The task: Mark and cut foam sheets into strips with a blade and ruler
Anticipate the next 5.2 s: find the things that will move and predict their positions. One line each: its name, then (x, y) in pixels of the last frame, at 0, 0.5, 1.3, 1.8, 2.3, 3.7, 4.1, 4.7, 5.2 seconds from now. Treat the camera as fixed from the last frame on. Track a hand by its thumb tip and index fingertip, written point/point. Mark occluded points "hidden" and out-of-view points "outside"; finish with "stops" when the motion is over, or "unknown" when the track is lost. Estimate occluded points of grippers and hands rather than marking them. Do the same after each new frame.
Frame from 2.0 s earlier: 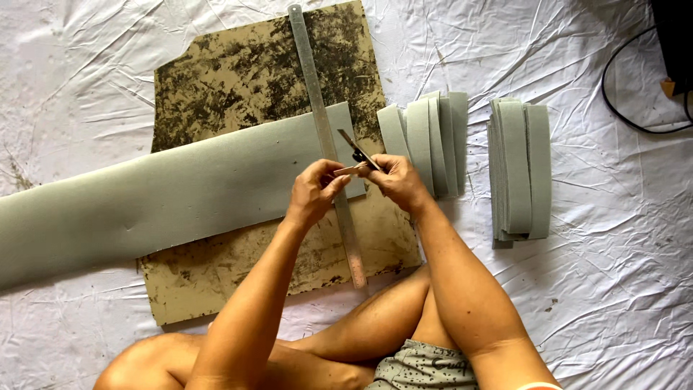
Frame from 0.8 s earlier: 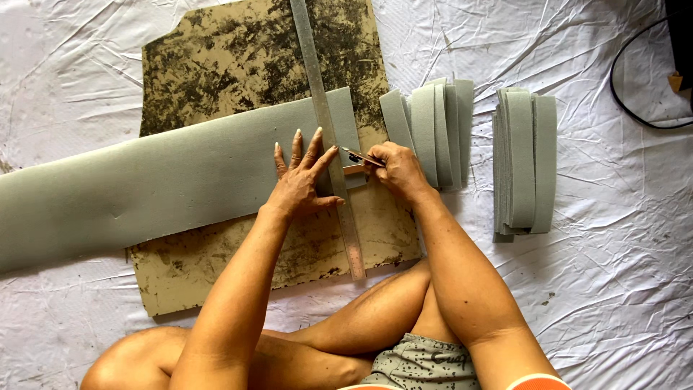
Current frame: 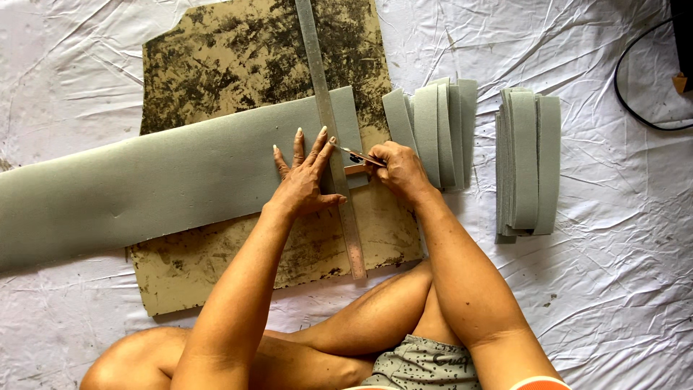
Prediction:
black utility knife: (366, 158) (371, 99) (356, 83) (355, 83) (354, 85) (358, 85) (371, 105) (359, 91) (356, 91)
small tan spacer gauge: (357, 169) (355, 110) (344, 96) (343, 96) (343, 96) (345, 94) (356, 115) (346, 103) (345, 102)
left hand: (343, 203)/(333, 138) (343, 202)/(333, 139) (342, 204)/(333, 140) (343, 203)/(333, 139) (343, 203)/(335, 139) (341, 151)/(332, 112) (340, 146)/(326, 106) stops
right hand: (376, 166)/(371, 165) (373, 108)/(372, 111) (359, 90)/(357, 89) (358, 92)/(357, 90) (359, 93)/(356, 91) (362, 93)/(363, 93) (370, 114)/(370, 113) (365, 99)/(363, 98) (365, 98)/(362, 99)

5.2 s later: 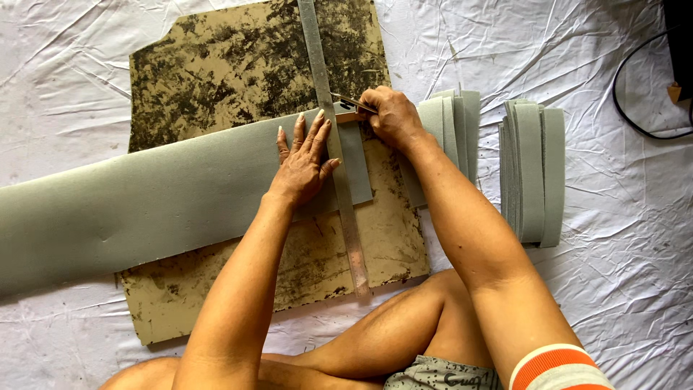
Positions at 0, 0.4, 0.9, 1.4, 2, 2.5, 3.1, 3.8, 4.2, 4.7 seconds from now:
long steel ruler: (334, 143) (334, 143) (334, 143) (334, 142) (333, 147) (333, 147) (333, 147) (333, 150) (319, 152) (309, 152)
black utility knife: (357, 104) (375, 124) (373, 172) (370, 171) (372, 126) (336, 136) (380, 185) (464, 116) (376, 162) (361, 117)
small tan spacer gauge: (348, 117) (355, 133) (360, 183) (359, 182) (367, 180) (367, 180) (367, 180) (367, 180) (367, 180) (341, 131)
grey foam strip: hidden hidden hidden hidden hidden hidden (350, 162) (429, 142) (443, 151) (443, 151)
left hand: (341, 162)/(329, 122) (336, 159)/(329, 123) (333, 159)/(329, 123) (338, 165)/(329, 122) (346, 187)/(328, 122) (320, 165)/(331, 126) (317, 170)/(331, 129) (347, 204)/(330, 126) (334, 213)/(323, 137) (325, 217)/(308, 142)
right hand: (367, 112)/(363, 112) (374, 133)/(372, 135) (383, 179)/(376, 175) (381, 180)/(375, 176) (375, 140)/(369, 133) (342, 150)/(336, 116) (378, 209)/(376, 199) (436, 143)/(446, 138) (378, 176)/(382, 167) (352, 130)/(355, 127)

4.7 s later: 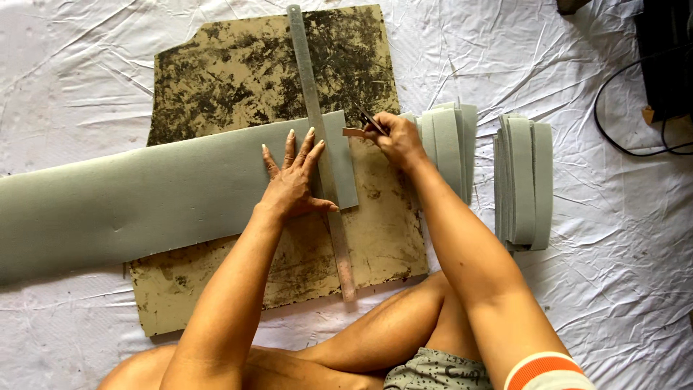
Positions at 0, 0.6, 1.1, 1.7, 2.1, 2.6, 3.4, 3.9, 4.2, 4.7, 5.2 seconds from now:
black utility knife: (371, 121) (353, 106) (352, 107) (355, 107) (363, 176) (360, 178) (360, 179) (361, 169) (358, 111) (351, 108) (350, 108)
small tan spacer gauge: (355, 132) (339, 120) (338, 119) (337, 119) (348, 190) (347, 189) (347, 190) (347, 181) (340, 125) stops
right hand: (362, 134)/(366, 131) (348, 120)/(349, 115) (347, 117)/(346, 114) (349, 119)/(350, 118) (361, 188)/(361, 183) (361, 188)/(360, 184) (362, 189)/(361, 184) (362, 182)/(363, 180) (353, 122)/(354, 122) (348, 117)/(348, 114) (348, 118)/(348, 115)

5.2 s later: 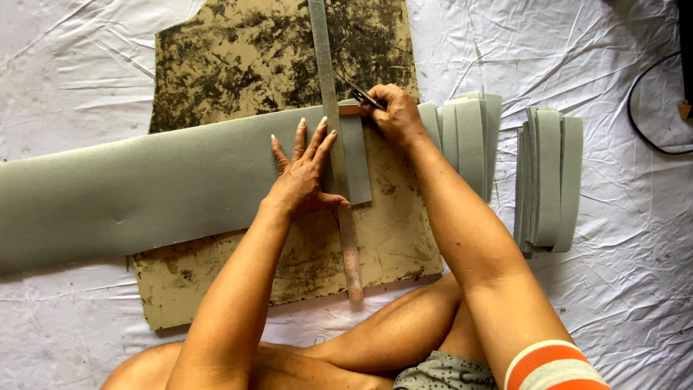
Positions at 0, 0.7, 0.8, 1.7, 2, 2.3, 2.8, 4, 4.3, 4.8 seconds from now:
long steel ruler: (336, 145) (336, 147) (336, 147) (336, 147) (336, 147) (335, 153) (312, 159) stops
black utility knife: (365, 95) (388, 87) (369, 100) (374, 245) (367, 168) (444, 180) (405, 88) (344, 100) stops
small tan spacer gauge: (351, 109) (365, 93) (367, 95) (367, 95) (367, 95) (367, 95) (367, 95) (328, 114) stops
grey foam strip: hidden hidden hidden (354, 158) (354, 155) (431, 154) hidden (438, 152) stops
left hand: (346, 209)/(335, 132) (345, 211)/(333, 133) (345, 210)/(334, 134) (345, 206)/(334, 136) (326, 178)/(342, 138) (326, 186)/(346, 139) (318, 227)/(305, 150) (321, 225)/(311, 147) stops
right hand: (363, 106)/(363, 103) (385, 96)/(380, 92) (371, 121)/(365, 116) (376, 273)/(377, 246) (355, 180)/(368, 174) (430, 182)/(440, 179) (395, 112)/(403, 93) (341, 110)/(341, 107) stops

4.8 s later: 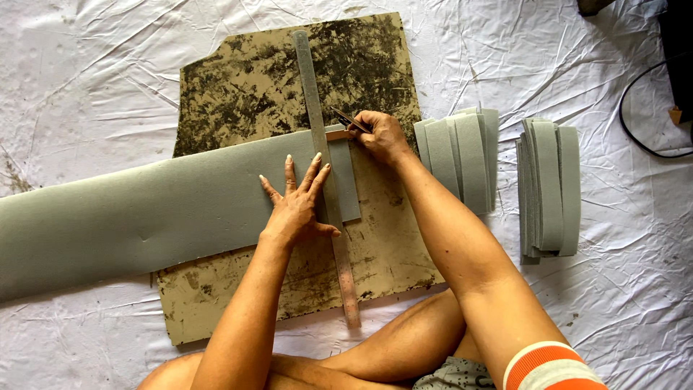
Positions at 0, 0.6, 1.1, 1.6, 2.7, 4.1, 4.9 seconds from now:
black utility knife: (353, 122) (375, 189) (365, 192) (364, 191) (355, 122) (365, 194) (328, 146)
small tan spacer gauge: (339, 134) (357, 200) (352, 204) (352, 204) (340, 134) (350, 206) (366, 191)
left hand: (336, 239)/(327, 166) (337, 235)/(329, 167) (338, 231)/(328, 166) (337, 231)/(329, 166) (336, 231)/(323, 162) (332, 214)/(324, 162) (320, 194)/(324, 169)
right hand: (352, 132)/(350, 129) (368, 199)/(369, 195) (368, 200)/(367, 196) (368, 201)/(367, 196) (353, 133)/(351, 129) (371, 204)/(366, 198) (332, 161)/(330, 131)

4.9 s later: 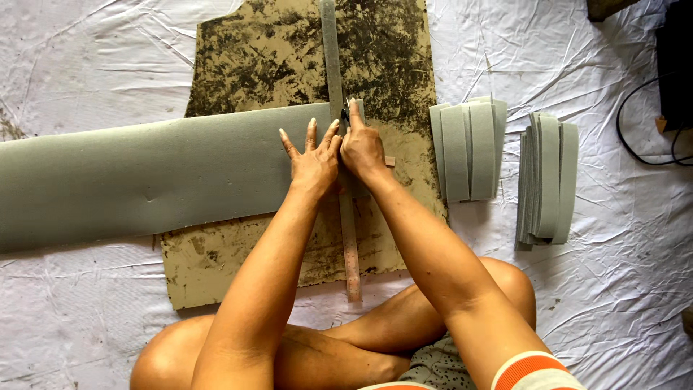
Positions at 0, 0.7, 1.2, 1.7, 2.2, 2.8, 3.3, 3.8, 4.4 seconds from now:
long steel ruler: (340, 144) (340, 144) (339, 157) (316, 157) (317, 154) stops
black utility knife: (346, 117) (380, 219) (412, 164) (411, 155) (378, 115) (351, 98) (350, 98) (357, 106) (355, 170)
small tan spacer gauge: (389, 161) (389, 161) (389, 161) (389, 161) (355, 122) (331, 108) (331, 108) (338, 118) (339, 179)
grey foam strip: hidden (360, 152) (385, 131) (445, 148) stops
left hand: (337, 164)/(341, 140) (343, 197)/(337, 142) (345, 196)/(341, 139) (325, 210)/(320, 145) (324, 208)/(320, 144) (325, 208)/(320, 142) (324, 209)/(320, 142) (325, 207)/(316, 138) (322, 205)/(314, 138)
right hand: (349, 133)/(350, 102) (379, 237)/(377, 215) (399, 173)/(398, 178) (408, 166)/(411, 160) (363, 127)/(368, 123) (344, 109)/(344, 103) (343, 107)/(344, 103) (348, 121)/(351, 118) (352, 179)/(354, 176)

